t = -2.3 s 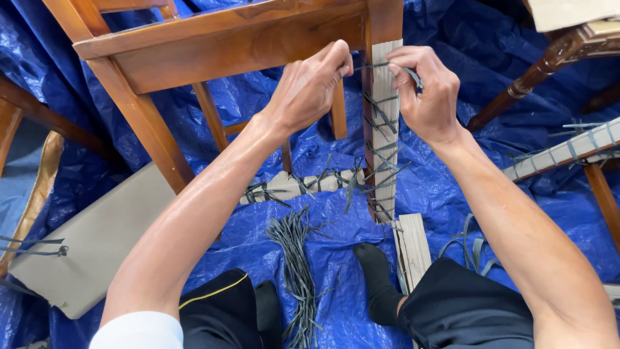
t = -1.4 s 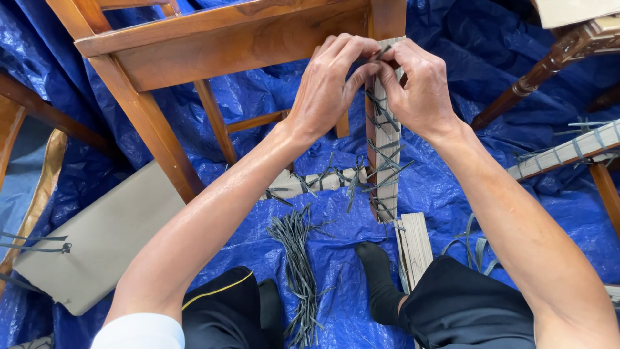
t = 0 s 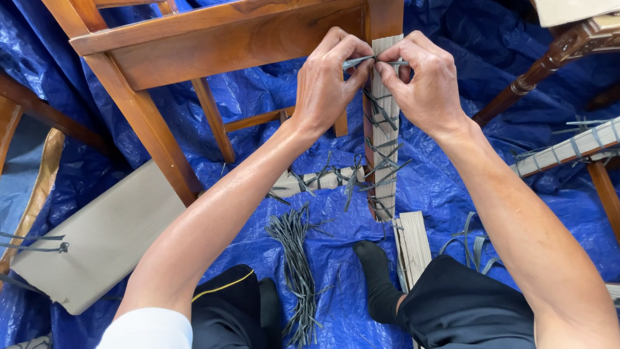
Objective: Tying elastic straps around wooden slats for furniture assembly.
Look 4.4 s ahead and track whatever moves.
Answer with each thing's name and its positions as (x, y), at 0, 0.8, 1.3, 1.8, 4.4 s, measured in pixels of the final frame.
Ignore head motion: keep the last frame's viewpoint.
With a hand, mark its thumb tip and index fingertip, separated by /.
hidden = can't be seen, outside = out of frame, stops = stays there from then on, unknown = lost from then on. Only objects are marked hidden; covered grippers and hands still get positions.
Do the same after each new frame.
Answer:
right hand: (378, 66)/(383, 61) (386, 61)/(385, 62) (386, 58)/(387, 60) (384, 51)/(395, 58) (338, 298)/(340, 281)

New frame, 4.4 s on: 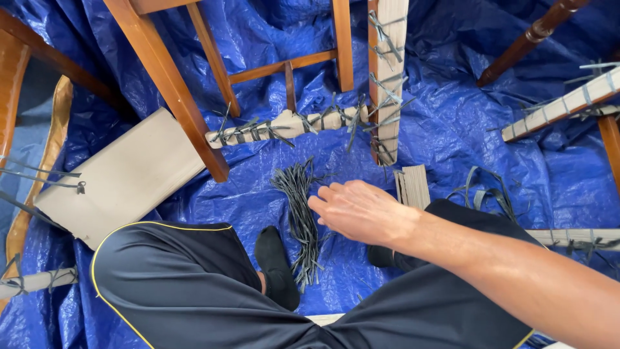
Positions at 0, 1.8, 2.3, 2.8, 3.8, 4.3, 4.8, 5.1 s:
bundle of short dark grey straps: (301, 219) (301, 219) (301, 219) (301, 219) (302, 227) (303, 232) (312, 227) (312, 227)
right hand: (323, 223)/(325, 208) (347, 231)/(349, 211) (366, 208)/(365, 183) (385, 205)/(385, 178) (373, 207)/(375, 183) (370, 200)/(373, 181) (488, 196)/(467, 200) (501, 237)/(476, 229)

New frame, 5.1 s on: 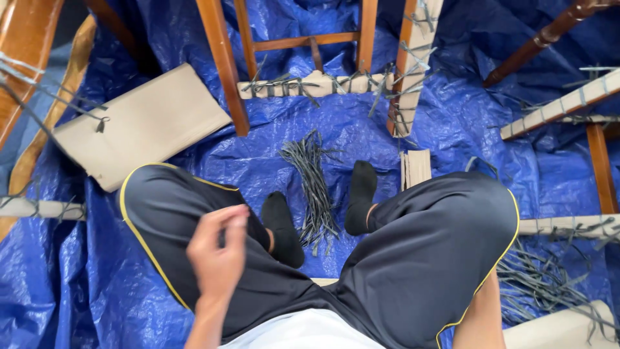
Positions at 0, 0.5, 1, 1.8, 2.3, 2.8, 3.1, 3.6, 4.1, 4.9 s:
stack of cardboard strips: (416, 170) (416, 170) (416, 170) (416, 170) (416, 170) (416, 170) (416, 170) (422, 197) (406, 217) (381, 208)
left hand: (242, 217)/(241, 209) (162, 261)/(153, 269) (129, 258)/(126, 268) (121, 193)/(128, 215) (137, 183)/(142, 204) (192, 103)/(187, 109) (235, 140)/(232, 126) (222, 132)/(217, 122) (218, 134)/(216, 125) (288, 196)/(289, 186)
right hand: (496, 200)/(474, 194) (448, 201)/(447, 201) (384, 206)/(386, 204) (376, 138)/(375, 138) (349, 120)/(363, 110) (364, 101)/(370, 94) (363, 111)/(364, 109) (415, 211)/(419, 206) (414, 222)/(427, 219) (403, 226)/(405, 227)

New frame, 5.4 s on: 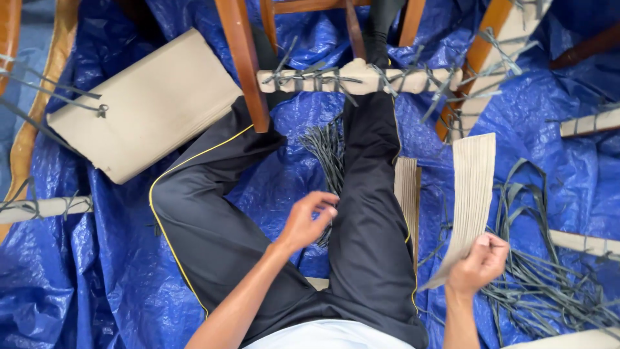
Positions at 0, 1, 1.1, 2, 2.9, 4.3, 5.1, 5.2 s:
bundle of short dark grey straps: (331, 170) (331, 170) (331, 170) (331, 170) (331, 170) (296, 171) (291, 168) (291, 168)
long creased cardboard strip: (469, 208) (229, 49) (225, 33) (229, 34) (232, 43) stops
left hand: (332, 210)/(334, 197) (210, 58)/(213, 53) (205, 44)/(198, 27) (233, 58)/(211, 21) (237, 49)/(211, 12) (240, 48)/(214, 15) stops
right hand: (483, 236)/(482, 235) (259, 147)/(260, 143) (257, 131)/(258, 128) (273, 133)/(274, 131) (302, 171)/(301, 170) (295, 179)/(304, 171) (307, 169)/(310, 170) (308, 166)/(311, 166)

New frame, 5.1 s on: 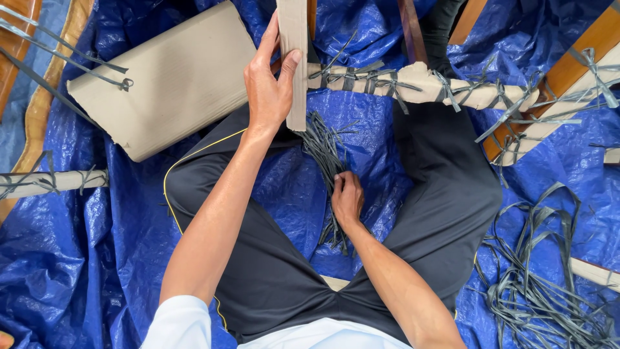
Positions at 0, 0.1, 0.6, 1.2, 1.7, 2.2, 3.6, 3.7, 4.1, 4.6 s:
long creased cardboard strip: (294, 44) (293, 43) (293, 40) (289, 24) (286, 14) (288, 15) (288, 17) (288, 16) (287, 13) (293, 11)
short dark grey tie strap: hidden hidden (351, 141) (344, 17) outside (303, 55) (303, 55) (303, 54) (301, 64) (292, 80)
left hand: (298, 51)/(277, 11) (298, 51)/(277, 11) (298, 50)/(277, 9) (293, 49)/(272, 26) (291, 50)/(272, 31) (293, 51)/(274, 34) (274, 57)/(273, 54) (274, 57)/(270, 52) (271, 59)/(273, 55) (277, 60)/(278, 55)
right hand: (338, 176)/(341, 177) (341, 174)/(343, 174) (356, 167)/(357, 168) (363, 16)/(366, 16) outside (305, 61)/(297, 54) (288, 73)/(323, 31) (287, 75)/(323, 36) (290, 71)/(320, 43) (297, 91)/(298, 84)

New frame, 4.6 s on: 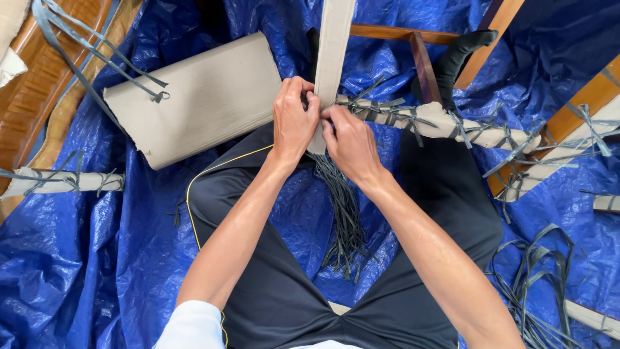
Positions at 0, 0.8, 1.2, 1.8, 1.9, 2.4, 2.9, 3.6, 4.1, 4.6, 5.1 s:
short dark grey tie strap: (321, 111) (312, 106) (303, 97) (316, 114) (317, 114) (317, 115) (319, 107) (319, 102) stops
left hand: (309, 92)/(310, 88) (308, 103)/(308, 95) (307, 110)/(307, 104) (289, 91)/(296, 82) (286, 95)/(299, 84) (311, 99)/(308, 109) (311, 99)/(317, 104) (280, 88)/(284, 90) (289, 78)/(294, 80) (283, 72)/(283, 76) (294, 71)/(293, 75)
right hand: (325, 122)/(327, 116) (320, 118)/(314, 109) (313, 99)/(314, 93) (317, 114)/(309, 107) (324, 117)/(310, 108) (324, 115)/(320, 106) (320, 112)/(323, 108) (338, 111)/(345, 111) (342, 105)/(348, 107) (345, 107)/(350, 112) (330, 114)/(335, 103)

